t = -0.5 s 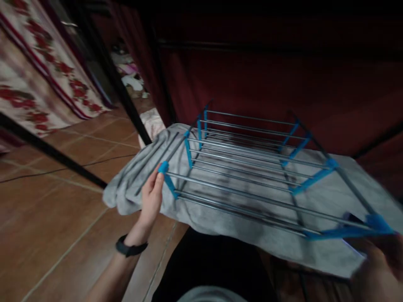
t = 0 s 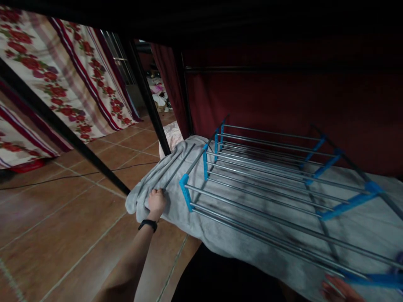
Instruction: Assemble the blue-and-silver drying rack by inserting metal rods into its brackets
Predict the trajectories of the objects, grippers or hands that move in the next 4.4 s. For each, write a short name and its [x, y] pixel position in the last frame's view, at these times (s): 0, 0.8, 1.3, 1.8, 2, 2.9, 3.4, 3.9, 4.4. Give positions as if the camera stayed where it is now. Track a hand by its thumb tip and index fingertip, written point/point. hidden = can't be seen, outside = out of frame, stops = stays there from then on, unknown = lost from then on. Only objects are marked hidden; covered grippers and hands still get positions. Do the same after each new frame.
silver metal rod: [169, 175] [202, 161] [260, 272] [234, 265] [227, 259] [358, 301] [255, 263] [267, 261] [268, 260]
left hand: [163, 196]/[163, 192] [162, 238]/[162, 242] [186, 247]/[186, 244] [186, 240]/[169, 218] [189, 238]/[178, 214] [286, 295]/[297, 280] [248, 265]/[256, 260] [238, 253]/[245, 248] [234, 247]/[244, 242]

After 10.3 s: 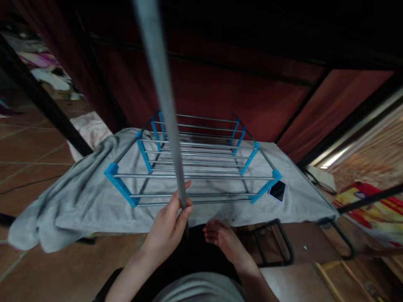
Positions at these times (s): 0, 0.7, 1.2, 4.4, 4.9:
silver metal rod: [173, 138] [217, 212] [206, 215] [186, 209] [199, 210]
left hand: [190, 209]/[189, 187] [219, 214]/[227, 205] [195, 218]/[199, 214] unknown
right hand: [211, 225]/[209, 227] [281, 206]/[278, 199] [276, 208]/[277, 213] [266, 195]/[264, 193] [254, 188]/[255, 190]

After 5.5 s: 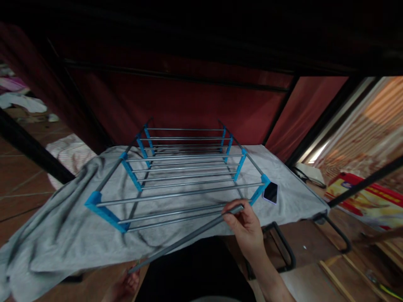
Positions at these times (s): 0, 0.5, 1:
silver metal rod: [186, 239] [200, 238] [145, 222]
left hand: [134, 266]/[133, 258] [126, 251]/[125, 250] [167, 232]/[173, 221]
right hand: [225, 214]/[228, 211] [252, 224]/[253, 222] [206, 247]/[202, 261]

